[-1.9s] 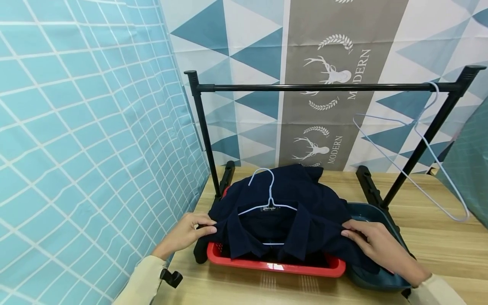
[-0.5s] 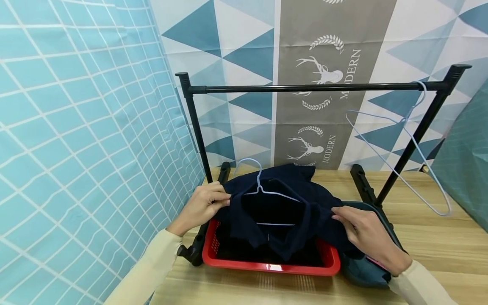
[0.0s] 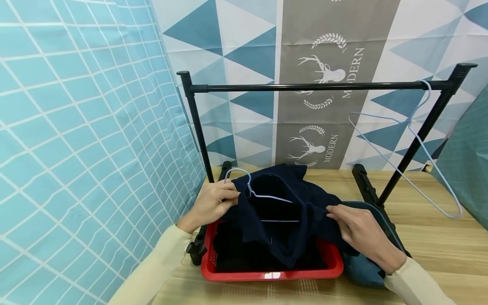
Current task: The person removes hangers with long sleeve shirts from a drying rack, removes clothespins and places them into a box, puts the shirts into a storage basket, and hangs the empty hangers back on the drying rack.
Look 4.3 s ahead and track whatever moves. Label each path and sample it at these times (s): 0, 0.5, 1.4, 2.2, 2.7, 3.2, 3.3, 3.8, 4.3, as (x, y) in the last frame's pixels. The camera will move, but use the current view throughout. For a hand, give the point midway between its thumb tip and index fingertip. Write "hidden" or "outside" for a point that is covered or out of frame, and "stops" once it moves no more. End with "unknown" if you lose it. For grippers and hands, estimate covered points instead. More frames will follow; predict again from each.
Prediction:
light blue wire hanger: (253, 204) (249, 205) (240, 204) stops
left hand: (234, 199) (230, 200) (221, 200) stops
right hand: (325, 215) (324, 218) (312, 220) (312, 211) (319, 201) (317, 205) (317, 206) (313, 213) (316, 206)

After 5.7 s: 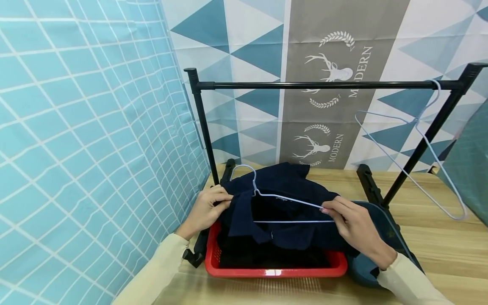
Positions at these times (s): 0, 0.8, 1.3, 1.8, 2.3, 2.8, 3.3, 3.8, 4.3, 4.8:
light blue wire hanger: (258, 204) (273, 205) (281, 202) (290, 201) (296, 201) (305, 199) (312, 192) (318, 187) (325, 179) (339, 162)
left hand: (229, 202) (225, 208) (222, 210) (221, 211) (219, 214) (219, 221) (220, 228) (219, 225) (203, 234) (207, 232)
right hand: (321, 212) (337, 214) (346, 213) (354, 213) (359, 214) (370, 212) (376, 210) (380, 210) (388, 206) (402, 198)

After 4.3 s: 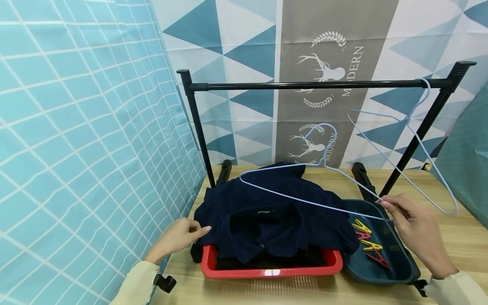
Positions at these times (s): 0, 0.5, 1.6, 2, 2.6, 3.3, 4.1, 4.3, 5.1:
light blue wire hanger: (319, 179) (333, 161) (375, 124) (374, 131) (378, 132) stops
left hand: (199, 236) (203, 234) (204, 232) (204, 232) (204, 232) (197, 217) (202, 219) (210, 213) (216, 218)
right hand: (382, 204) (395, 195) (435, 171) (436, 174) (432, 178) (374, 211) (335, 221) (318, 207) (308, 220)

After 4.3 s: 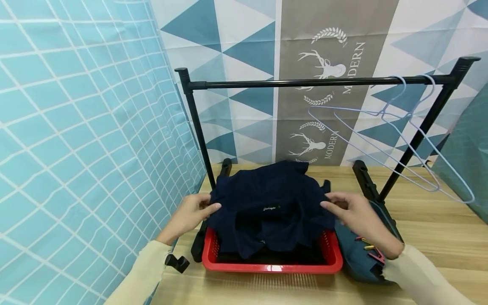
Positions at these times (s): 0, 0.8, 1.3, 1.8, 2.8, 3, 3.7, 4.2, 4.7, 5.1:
navy collared shirt: (272, 208) (273, 215) (274, 214) (273, 215) (270, 216) (268, 215) (270, 216) (268, 217) stops
left hand: (210, 213) (216, 217) (227, 190) (224, 189) (221, 232) (222, 222) (221, 195) (230, 199) (223, 205) (230, 198)
right hand: (319, 206) (309, 219) (314, 196) (317, 189) (295, 244) (302, 221) (319, 197) (300, 202) (300, 224) (297, 188)

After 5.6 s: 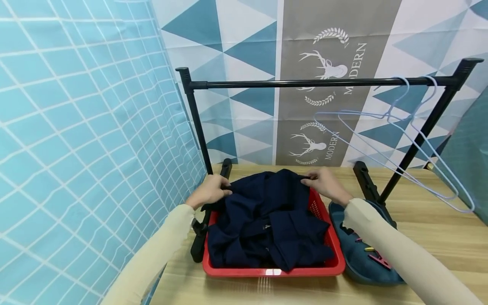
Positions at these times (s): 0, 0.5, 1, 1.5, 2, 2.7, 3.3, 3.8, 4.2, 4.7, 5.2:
navy collared shirt: (266, 219) (264, 221) (265, 221) (266, 222) (266, 221) (267, 227) (268, 226) (270, 225) (270, 225) (269, 226) (268, 230)
left hand: (228, 193) (221, 233) (217, 248) (217, 197) (218, 199) (225, 249) (225, 228) (233, 189) (235, 191) (237, 190) (231, 219)
right hand: (299, 182) (314, 244) (312, 261) (308, 200) (301, 193) (314, 255) (314, 235) (286, 194) (282, 193) (280, 194) (304, 229)

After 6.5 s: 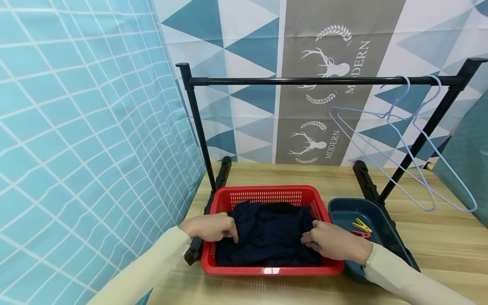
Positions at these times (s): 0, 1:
left hand: (229, 242) (226, 255)

